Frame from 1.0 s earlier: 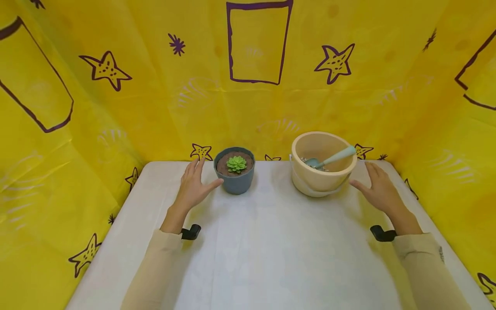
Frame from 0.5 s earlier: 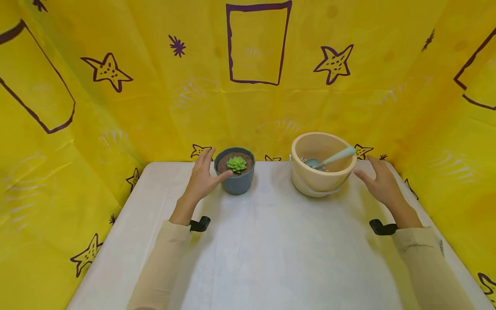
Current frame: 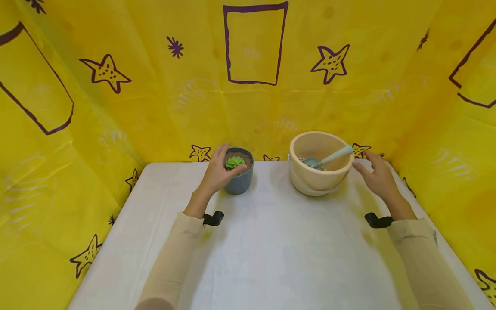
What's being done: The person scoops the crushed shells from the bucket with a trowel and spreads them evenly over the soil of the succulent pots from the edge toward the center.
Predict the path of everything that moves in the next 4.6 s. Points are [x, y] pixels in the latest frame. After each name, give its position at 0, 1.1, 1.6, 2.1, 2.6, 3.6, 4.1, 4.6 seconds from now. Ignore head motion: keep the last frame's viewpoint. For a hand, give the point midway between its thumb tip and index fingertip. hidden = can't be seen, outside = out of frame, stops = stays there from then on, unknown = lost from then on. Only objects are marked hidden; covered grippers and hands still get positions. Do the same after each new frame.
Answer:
light blue trowel: [327, 159] [327, 159] [327, 159] [327, 159] [328, 158] [324, 156] [317, 153] [318, 151]
left hand: [234, 154] [265, 154] [276, 154] [288, 155] [294, 155] stops
right hand: [360, 155] [357, 147] [351, 146] [348, 145] [349, 146] [339, 143] [323, 138] [323, 134]

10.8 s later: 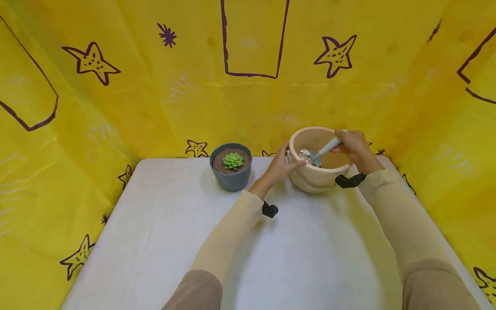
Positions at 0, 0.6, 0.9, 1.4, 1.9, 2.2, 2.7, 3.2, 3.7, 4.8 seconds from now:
light blue trowel: [324, 149] [325, 147] [326, 146] [328, 146] [332, 144] [336, 144] [341, 143] [341, 143] [344, 140] [340, 137]
left hand: [297, 150] [296, 151] [296, 150] [296, 150] [297, 150] [297, 150] [296, 150] [295, 151] [295, 150] [277, 147]
right hand: [332, 132] [340, 129] [342, 127] [344, 127] [353, 128] [360, 126] [368, 124] [370, 124] [374, 122] [372, 116]

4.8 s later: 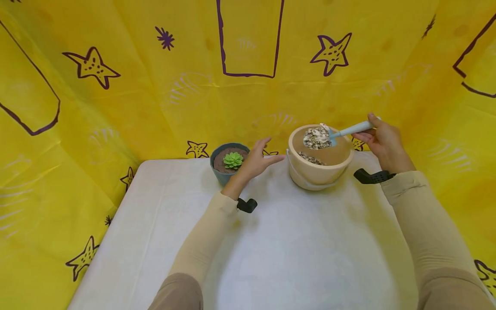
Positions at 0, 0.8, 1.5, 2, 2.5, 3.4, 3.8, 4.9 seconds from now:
light blue trowel: [338, 134] [326, 129] [311, 129] [302, 130] [291, 131] [268, 140] [260, 141] [251, 145]
left hand: [275, 145] [254, 143] [233, 142] [223, 147] [217, 153] [214, 161] stops
right hand: [368, 113] [353, 108] [337, 106] [327, 107] [313, 109] [287, 117] [278, 121] [265, 123]

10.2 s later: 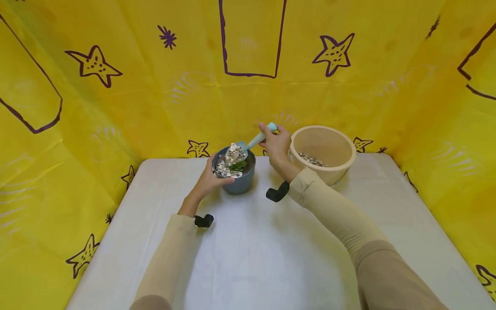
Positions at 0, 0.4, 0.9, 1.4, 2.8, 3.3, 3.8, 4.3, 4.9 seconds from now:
light blue trowel: [250, 145] [250, 146] [256, 146] [256, 143] [260, 143] [260, 142] [258, 142] [261, 143] [257, 144]
right hand: [259, 124] [259, 127] [267, 126] [266, 123] [272, 124] [270, 123] [266, 124] [271, 125] [264, 125]

